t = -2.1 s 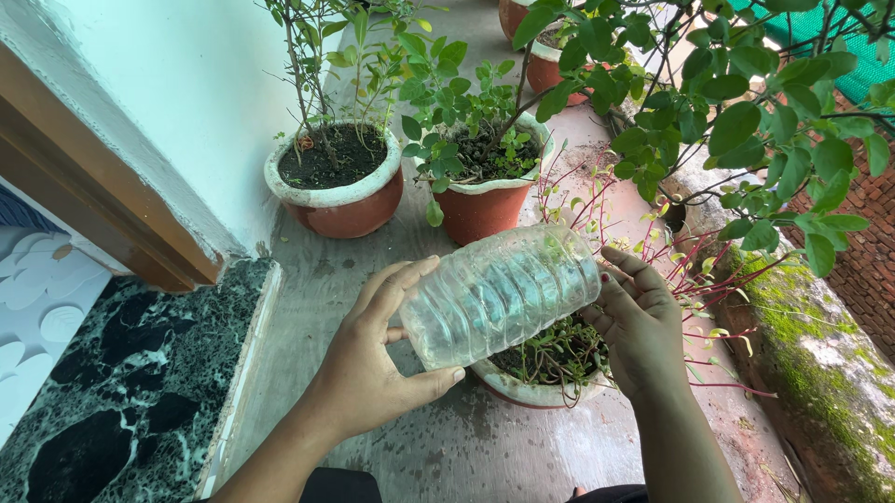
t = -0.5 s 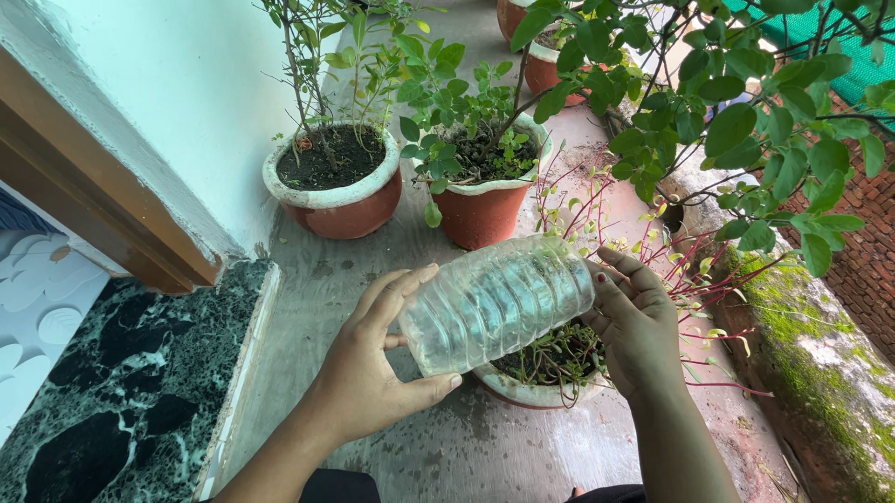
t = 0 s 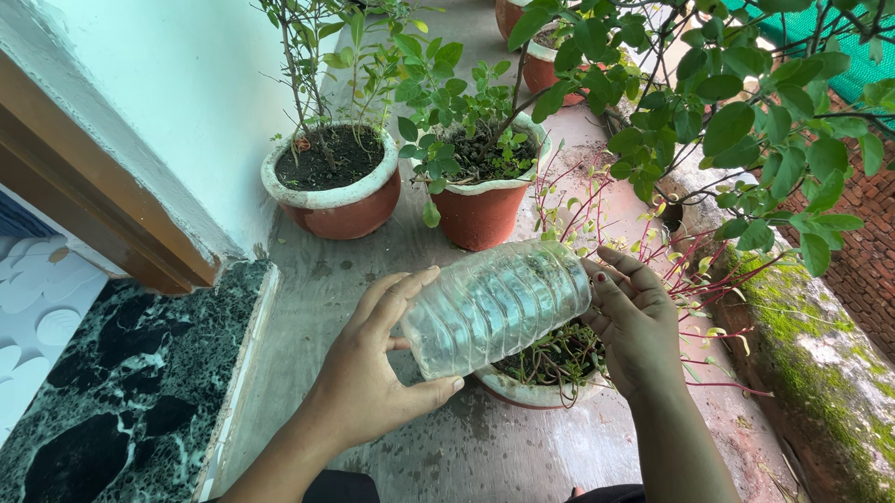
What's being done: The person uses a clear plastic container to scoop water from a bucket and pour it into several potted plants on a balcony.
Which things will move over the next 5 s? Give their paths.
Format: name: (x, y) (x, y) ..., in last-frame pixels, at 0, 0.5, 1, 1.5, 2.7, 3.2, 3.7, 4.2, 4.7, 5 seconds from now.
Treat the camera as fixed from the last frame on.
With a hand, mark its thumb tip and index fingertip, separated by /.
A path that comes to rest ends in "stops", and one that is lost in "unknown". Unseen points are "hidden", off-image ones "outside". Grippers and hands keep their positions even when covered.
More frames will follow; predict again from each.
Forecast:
clear ribbed plastic container: (494, 307) (474, 303) (463, 315) (465, 313) (447, 291) (448, 274) (456, 269) (458, 273) (461, 279) (461, 281)
left hand: (456, 384)/(435, 269) (453, 390)/(381, 289) (443, 395)/(370, 304) (444, 391)/(370, 300) (438, 363)/(359, 280) (441, 346)/(365, 260) (445, 346)/(360, 264) (446, 354)/(361, 267) (447, 356)/(366, 272) (449, 360)/(368, 274)
right hand: (606, 278)/(603, 253) (603, 275)/(598, 253) (591, 277)/(588, 255) (583, 279)/(580, 254) stops

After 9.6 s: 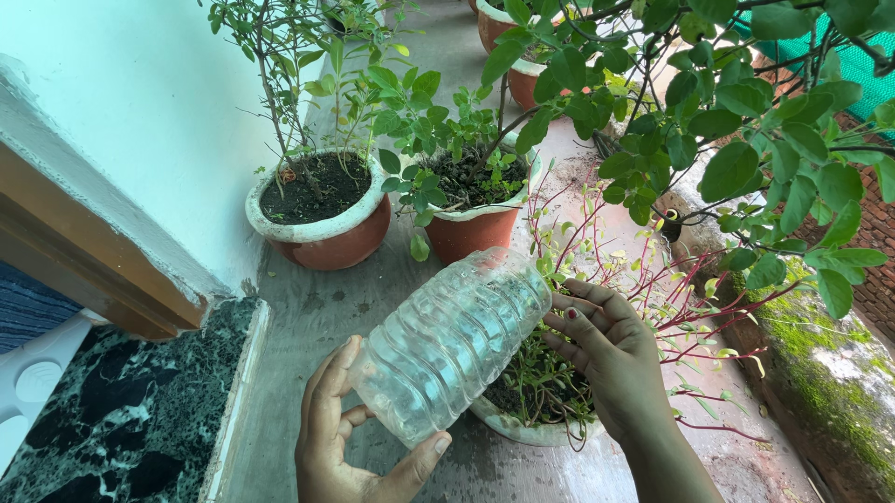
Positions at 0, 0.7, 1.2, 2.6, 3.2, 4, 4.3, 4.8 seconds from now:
left hand: (433, 428)/(348, 339) (435, 431)/(349, 342) (436, 433)/(350, 341) (437, 420)/(346, 329) (436, 423)/(350, 334) (443, 420)/(357, 321) (447, 419)/(358, 323) (439, 420)/(351, 332)

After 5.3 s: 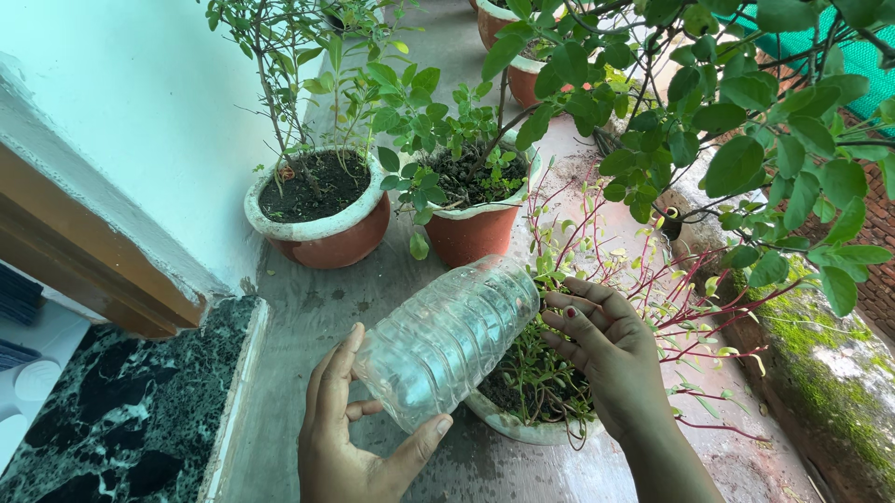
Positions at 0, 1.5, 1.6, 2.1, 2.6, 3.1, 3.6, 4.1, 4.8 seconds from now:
clear ribbed plastic container: (445, 341) (444, 346) (444, 346) (452, 343) (460, 331) (475, 311) (480, 316) (473, 320) (355, 287)
left hand: (441, 418)/(352, 321) (432, 426)/(340, 336) (433, 425)/(340, 337) (444, 423)/(350, 326) (453, 410)/(358, 308) (465, 383)/(380, 265) (470, 388)/(387, 262) (460, 393)/(377, 267) (271, 390)/(306, 326)
right hand: (575, 310)/(569, 287) (578, 310)/(570, 285) (577, 311)/(569, 286) (576, 311)/(570, 287) (576, 311)/(571, 284) (579, 309)/(574, 282) (580, 309)/(574, 285) (581, 308)/(575, 284) (576, 332)/(595, 297)

